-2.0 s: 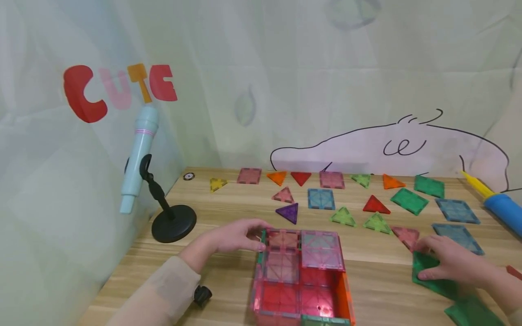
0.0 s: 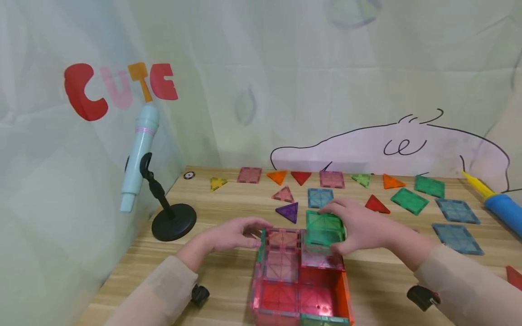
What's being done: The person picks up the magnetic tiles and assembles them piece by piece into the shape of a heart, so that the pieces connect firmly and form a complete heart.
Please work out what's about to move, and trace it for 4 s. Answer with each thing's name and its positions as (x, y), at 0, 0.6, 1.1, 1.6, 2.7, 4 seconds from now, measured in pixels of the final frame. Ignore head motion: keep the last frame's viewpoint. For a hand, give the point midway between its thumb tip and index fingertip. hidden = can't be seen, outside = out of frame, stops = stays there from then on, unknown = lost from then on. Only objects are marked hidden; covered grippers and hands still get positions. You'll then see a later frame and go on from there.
green square tile: (325, 228) (281, 245) stops
green square tile: (466, 313) (466, 313) (466, 313) (466, 313) (469, 314) (394, 282)
right hand: (313, 229) (272, 243) (292, 232) (355, 248) (423, 281) (376, 278)

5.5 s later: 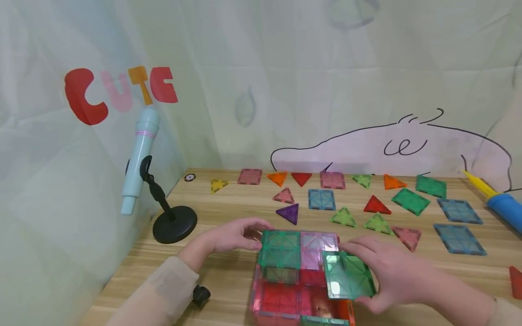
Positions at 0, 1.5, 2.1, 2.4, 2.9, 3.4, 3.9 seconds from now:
green square tile: (348, 275) (325, 296) stops
right hand: (333, 270) (317, 283) (391, 218) (424, 221) (441, 236) (444, 244) (445, 246)

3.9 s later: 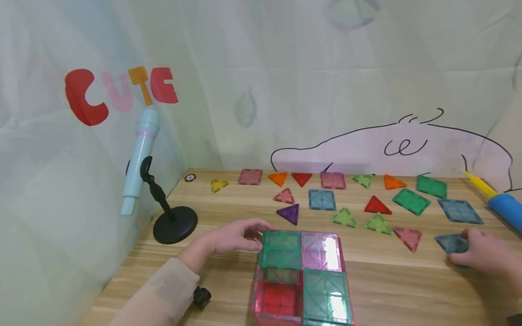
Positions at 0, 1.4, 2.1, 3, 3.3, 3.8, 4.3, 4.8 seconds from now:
green square tile: (281, 250) (281, 250) (281, 250) (281, 250) (281, 250) (278, 248) (270, 250) (269, 251)
green square tile: (327, 296) (327, 296) (327, 296) (327, 296) (327, 296) (321, 295) (314, 298) (313, 300)
blue square tile: (454, 244) (373, 231) (289, 284) (280, 290) (280, 290) (276, 290) (267, 293) (266, 294)
box built of magnetic tiles: (302, 278) (302, 278) (302, 278) (302, 278) (302, 278) (300, 277) (290, 279) (289, 279)
left hand: (260, 235) (260, 236) (259, 235) (260, 235) (260, 235) (258, 236) (251, 237) (236, 209)
right hand: (445, 246) (358, 230) (277, 278) (286, 264) (324, 253) (325, 262) (317, 264) (320, 223)

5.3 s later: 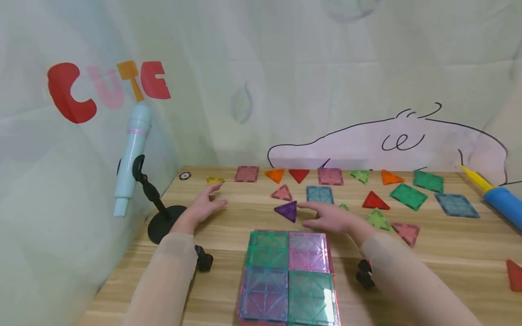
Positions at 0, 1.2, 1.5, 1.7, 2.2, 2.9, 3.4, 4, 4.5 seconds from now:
yellow triangle tile: (214, 181) (255, 210) (263, 211) (269, 211) (269, 212) (260, 210) (266, 207) (268, 211) (269, 213)
purple triangle tile: (287, 211) (292, 216) (286, 216) (284, 218) (283, 216) (275, 213) (279, 213) (281, 216) (282, 217)
pink triangle tile: (281, 193) (281, 193) (281, 193) (281, 193) (281, 193) (288, 205) (292, 208) (294, 211) (294, 213)
left hand: (216, 191) (244, 205) (251, 207) (257, 208) (256, 209) (249, 209) (259, 207) (262, 212) (265, 213)
right hand: (290, 213) (289, 216) (285, 217) (284, 216) (282, 205) (285, 213) (289, 209) (285, 214) (285, 217)

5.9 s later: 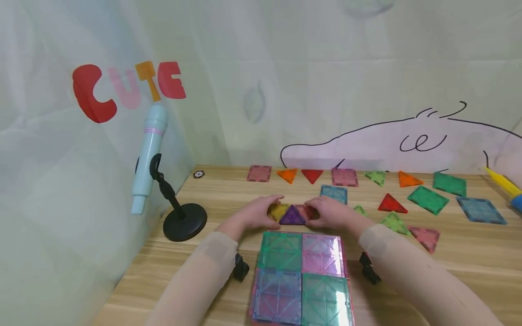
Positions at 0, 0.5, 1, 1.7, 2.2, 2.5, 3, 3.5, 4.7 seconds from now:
yellow triangle tile: (280, 211) (279, 211) (275, 207) (297, 202) (337, 215) (366, 225) (379, 238) (385, 246) (386, 247)
purple triangle tile: (292, 216) (292, 216) (290, 210) (312, 201) (355, 217) (383, 231) (395, 247) (396, 260) (395, 259)
pink triangle tile: (305, 212) (304, 212) (305, 209) (326, 201) (370, 222) (400, 238) (410, 261) (408, 279) (398, 283)
right hand: (295, 213) (294, 216) (294, 204) (307, 204) (349, 223) (376, 237) (383, 250) (378, 257) (377, 260)

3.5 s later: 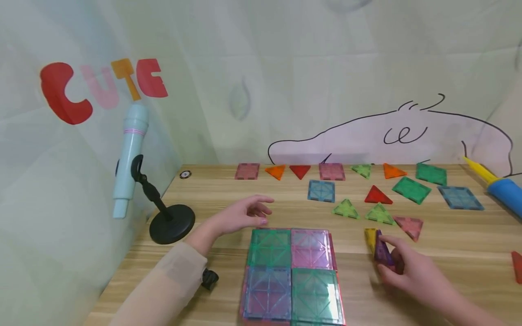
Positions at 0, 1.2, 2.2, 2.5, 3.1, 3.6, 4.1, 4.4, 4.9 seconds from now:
green square tile: (270, 247) (270, 247) (270, 248) (263, 244) (232, 225) (223, 214) stops
green square tile: (316, 295) (316, 295) (315, 296) (305, 290) (266, 263) (252, 249) (254, 256) stops
blue square tile: (268, 292) (268, 292) (268, 292) (258, 287) (223, 260) (212, 247) stops
box built of magnetic tiles: (291, 274) (291, 274) (291, 274) (282, 272) (247, 252) (235, 241) stops
pink triangle tile: (393, 269) (384, 274) (386, 280) stops
left hand: (261, 210) (261, 210) (256, 233) (248, 228) (220, 211) (208, 202) (228, 186) (273, 184) (332, 187)
right hand: (365, 249) (364, 252) (326, 286) (312, 281) (272, 258) (258, 245) (310, 231) (362, 197) (377, 209)

